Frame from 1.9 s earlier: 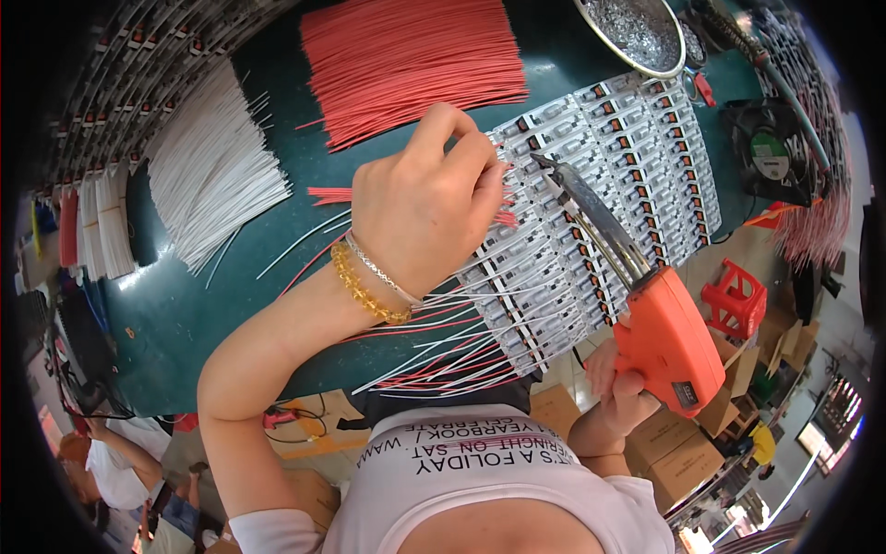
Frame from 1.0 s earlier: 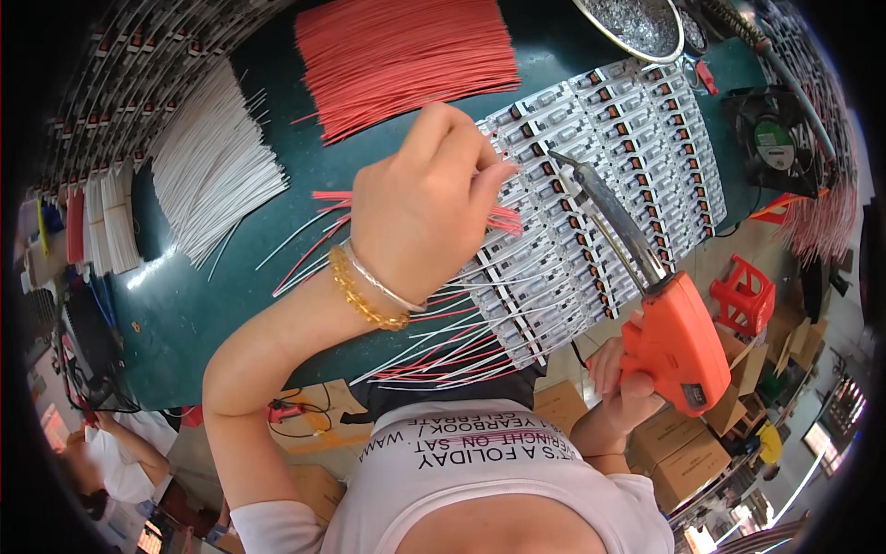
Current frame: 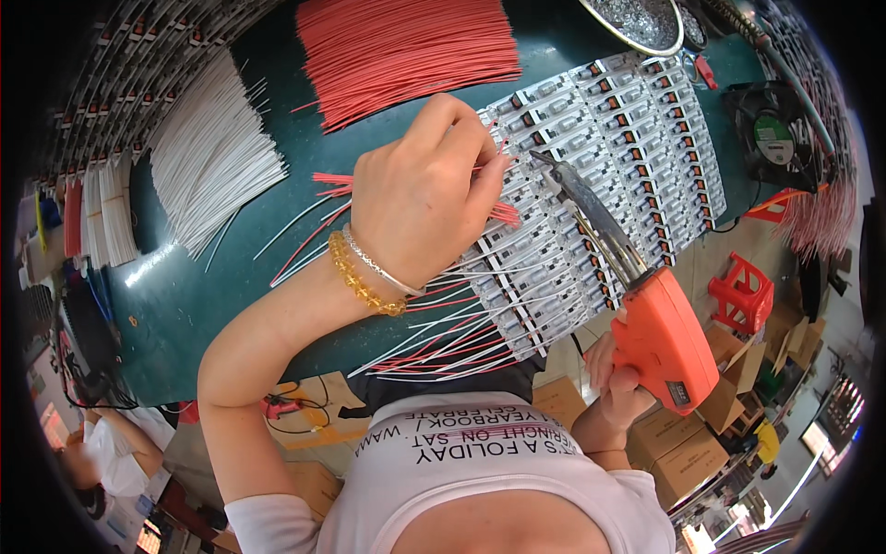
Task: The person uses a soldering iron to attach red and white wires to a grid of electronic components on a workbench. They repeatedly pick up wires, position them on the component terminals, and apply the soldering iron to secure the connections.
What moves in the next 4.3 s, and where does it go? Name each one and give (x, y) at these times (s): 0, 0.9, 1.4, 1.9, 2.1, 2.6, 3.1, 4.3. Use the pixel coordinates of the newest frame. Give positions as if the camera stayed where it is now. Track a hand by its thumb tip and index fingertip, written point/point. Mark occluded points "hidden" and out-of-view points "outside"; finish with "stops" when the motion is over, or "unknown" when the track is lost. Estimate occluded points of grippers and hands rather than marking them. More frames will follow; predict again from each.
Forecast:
orange soldering gun: (662, 332) (655, 341) (669, 348) (667, 358) (660, 351) (665, 355) (673, 366) (667, 367)
small bunch of red wires: (501, 212) (511, 234) (512, 234) (524, 221) (524, 222) (525, 222) (528, 254) (529, 250)
left hand: (489, 163)/(474, 160) (501, 183)/(494, 179) (504, 183)/(497, 179) (510, 196)/(498, 193) (509, 194)/(499, 193) (510, 193)/(501, 194) (514, 226)/(512, 221) (515, 210)/(506, 217)
right hand: (625, 383)/(624, 303) (613, 387)/(617, 330) (640, 381)/(630, 318) (640, 386)/(627, 327) (626, 396)/(620, 330) (628, 398)/(626, 325) (639, 411)/(632, 329) (637, 405)/(630, 333)

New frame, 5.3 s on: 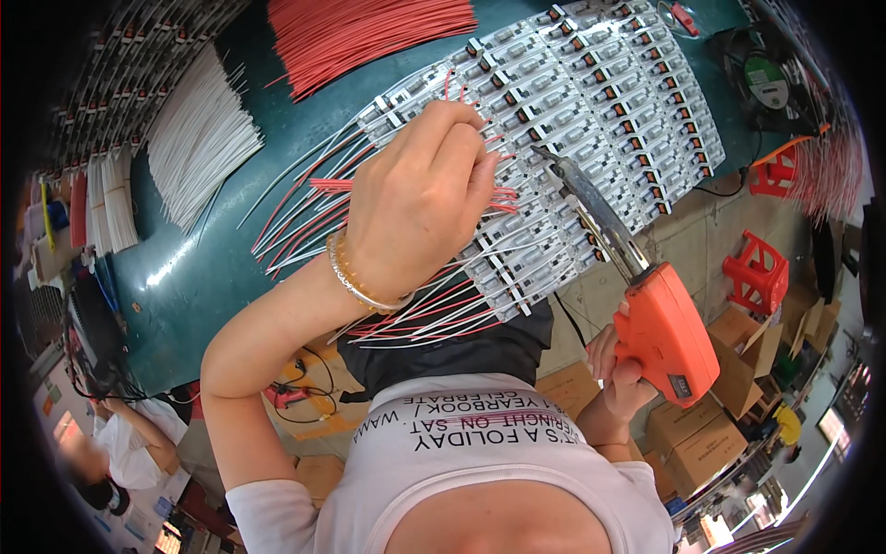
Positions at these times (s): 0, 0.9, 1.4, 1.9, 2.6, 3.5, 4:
orange soldering gun: (667, 328) (671, 344) (670, 343) (678, 343) (672, 354) (675, 354) (684, 362)
small bunch of red wires: (500, 199) (514, 206) (514, 209) (504, 210) (522, 210) (523, 225) (515, 197)
left hand: (484, 158)/(472, 159) (502, 177)/(494, 174) (503, 178)/(493, 175) (499, 176)/(488, 170) (510, 194)/(504, 190) (513, 192)/(504, 191) (486, 186)/(477, 181)
right hand: (629, 377)/(625, 292) (635, 394)/(627, 310) (626, 388)/(628, 313) (641, 389)/(633, 303) (636, 398)/(626, 322) (638, 396)/(637, 316) (648, 399)/(649, 324)

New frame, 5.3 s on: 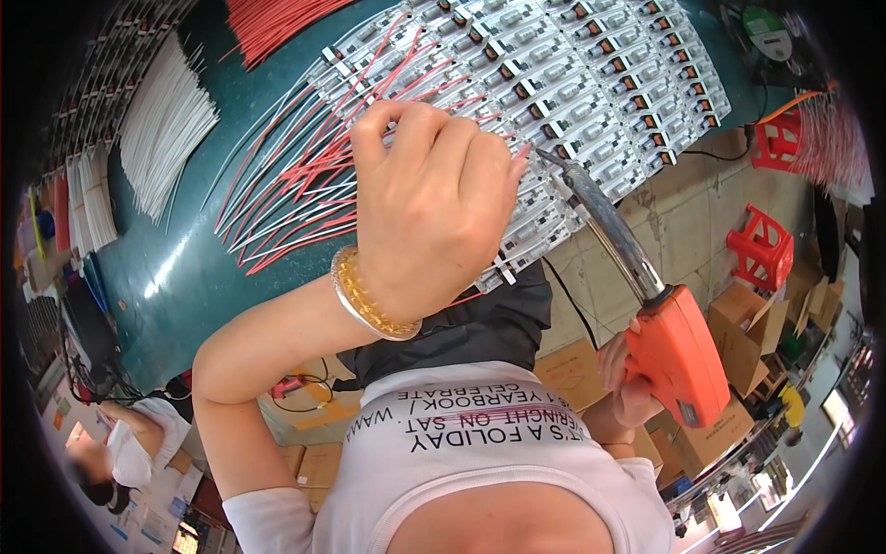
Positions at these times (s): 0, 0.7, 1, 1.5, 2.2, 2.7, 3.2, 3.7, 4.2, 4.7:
orange soldering gun: (680, 350) (674, 347) (677, 351) (691, 360) (673, 358) (680, 359) (681, 370) (676, 369) (685, 378) (671, 378)
small bunch of red wires: (522, 152) (520, 152) (519, 152) (512, 146) (534, 170) (532, 168) (545, 191) (541, 189) (553, 214) hidden
left hand: (503, 163)/(492, 170) (499, 162)/(491, 168) (500, 162)/(491, 168) (498, 156)/(488, 166) (513, 179)/(506, 189) (513, 178)/(506, 188) (525, 198)/(524, 212) (522, 194)/(520, 208) (532, 209)/(529, 217) unknown
right hand: (628, 396)/(639, 316) (622, 397)/(623, 331) (628, 394)/(633, 315) (650, 406)/(648, 310) (619, 398)/(630, 333) (656, 380)/(637, 320) (641, 414)/(639, 329) (621, 411)/(629, 356) (641, 420)/(644, 337) (626, 414)/(619, 376)

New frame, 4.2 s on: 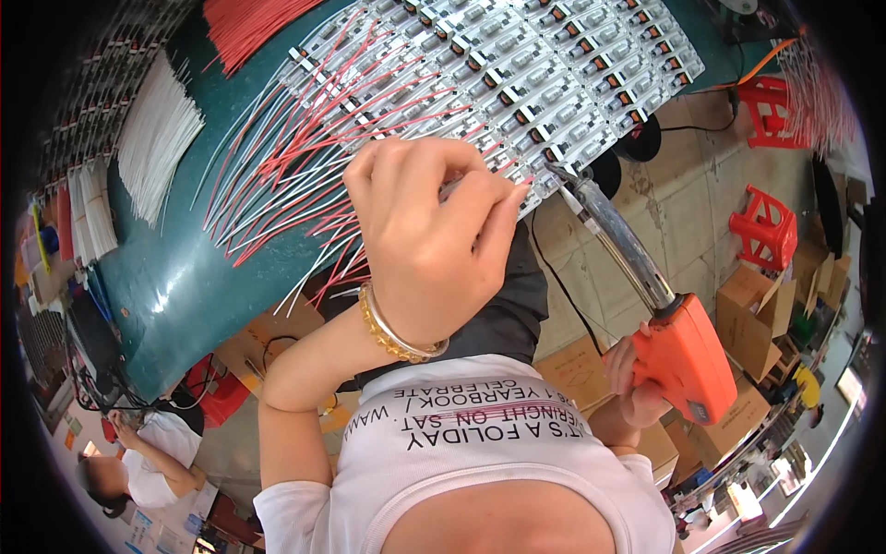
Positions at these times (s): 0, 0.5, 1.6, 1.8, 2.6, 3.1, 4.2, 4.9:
orange soldering gun: (688, 355) (674, 358) (671, 366) (676, 370) (712, 274) (711, 153) (698, 170) hidden
grid panel of white electronic components: (508, 80) (508, 80) (508, 80) (508, 80) (489, 81) (461, 96) (432, 108) (432, 108)
right hand: (643, 402)/(641, 315) (628, 399)/(620, 361) (630, 399)/(617, 376) (629, 397)/(620, 372) (676, 308)/(671, 222) (675, 186)/(646, 115) (633, 181)/(627, 144) (779, 120)/(791, 118)

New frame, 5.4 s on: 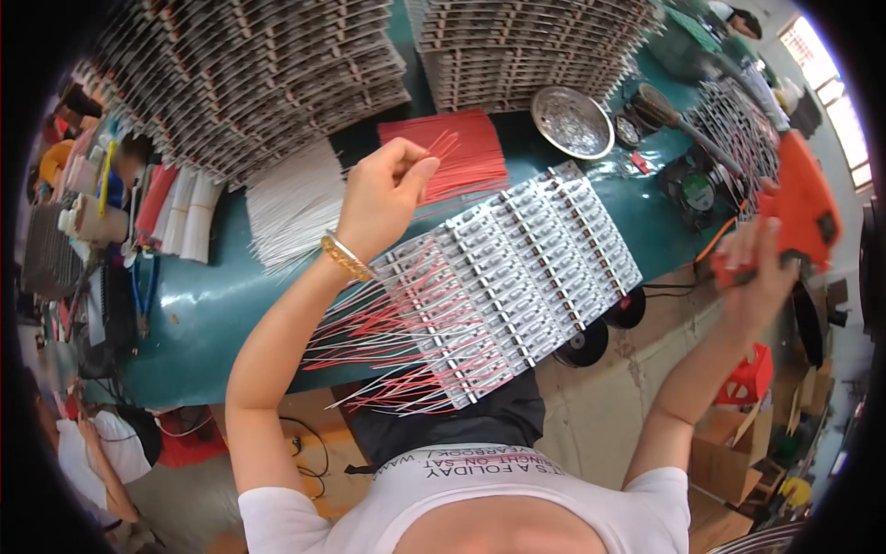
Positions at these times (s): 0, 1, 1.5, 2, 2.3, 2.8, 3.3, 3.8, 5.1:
orange soldering gun: (799, 205) (610, 303) (614, 307) (618, 316) (639, 332) (621, 326) (620, 332) (637, 336) (630, 348)
small bunch of red wires: (436, 148) (465, 207) (466, 212) (465, 212) (461, 183) (476, 225) (475, 226) (488, 208) (477, 235)
left hand: (434, 163)/(431, 169) (476, 214)/(459, 213) (474, 214)/(460, 215) (475, 214)/(461, 213) (460, 191)/(454, 191) (477, 228)/(466, 229) (476, 228)/(467, 230) (475, 220)/(472, 214) (486, 240)/(474, 239)
right hand: (768, 215)/(760, 193) (580, 330)/(582, 314) (576, 342)/(582, 325) (581, 347)/(590, 318) (609, 361)/(609, 328) (589, 360)/(591, 330) (577, 364)/(597, 331) (604, 368)/(608, 335) (596, 379)/(601, 341)

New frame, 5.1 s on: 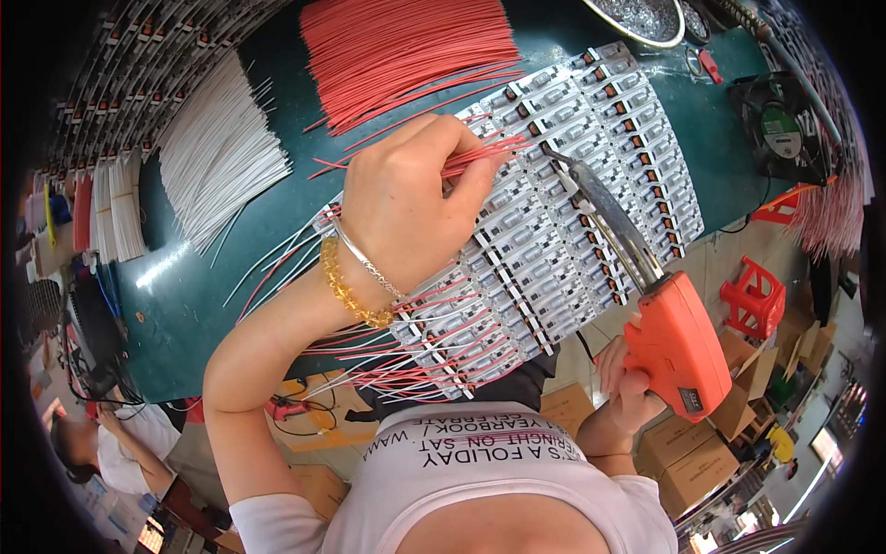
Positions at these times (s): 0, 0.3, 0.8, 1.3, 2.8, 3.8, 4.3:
orange soldering gun: (678, 339) (671, 342) (670, 347) (684, 352) (677, 371) (673, 369) (673, 379)
small bunch of red wires: (473, 157) (492, 172) (495, 174) (481, 131) (510, 209) (512, 207) (523, 215)
left hand: (489, 164)/(469, 162) (495, 178)/(478, 175) (492, 178)/(477, 179) (472, 151)/(471, 143) (515, 208)/(504, 204) (520, 212)/(511, 206) (515, 225)/(510, 219)
right hand: (630, 383)/(642, 309) (628, 387)/(629, 316) (618, 386)/(630, 321) (651, 373)/(643, 322) (637, 409)/(643, 336) (629, 407)/(639, 334) (633, 418)/(639, 346)

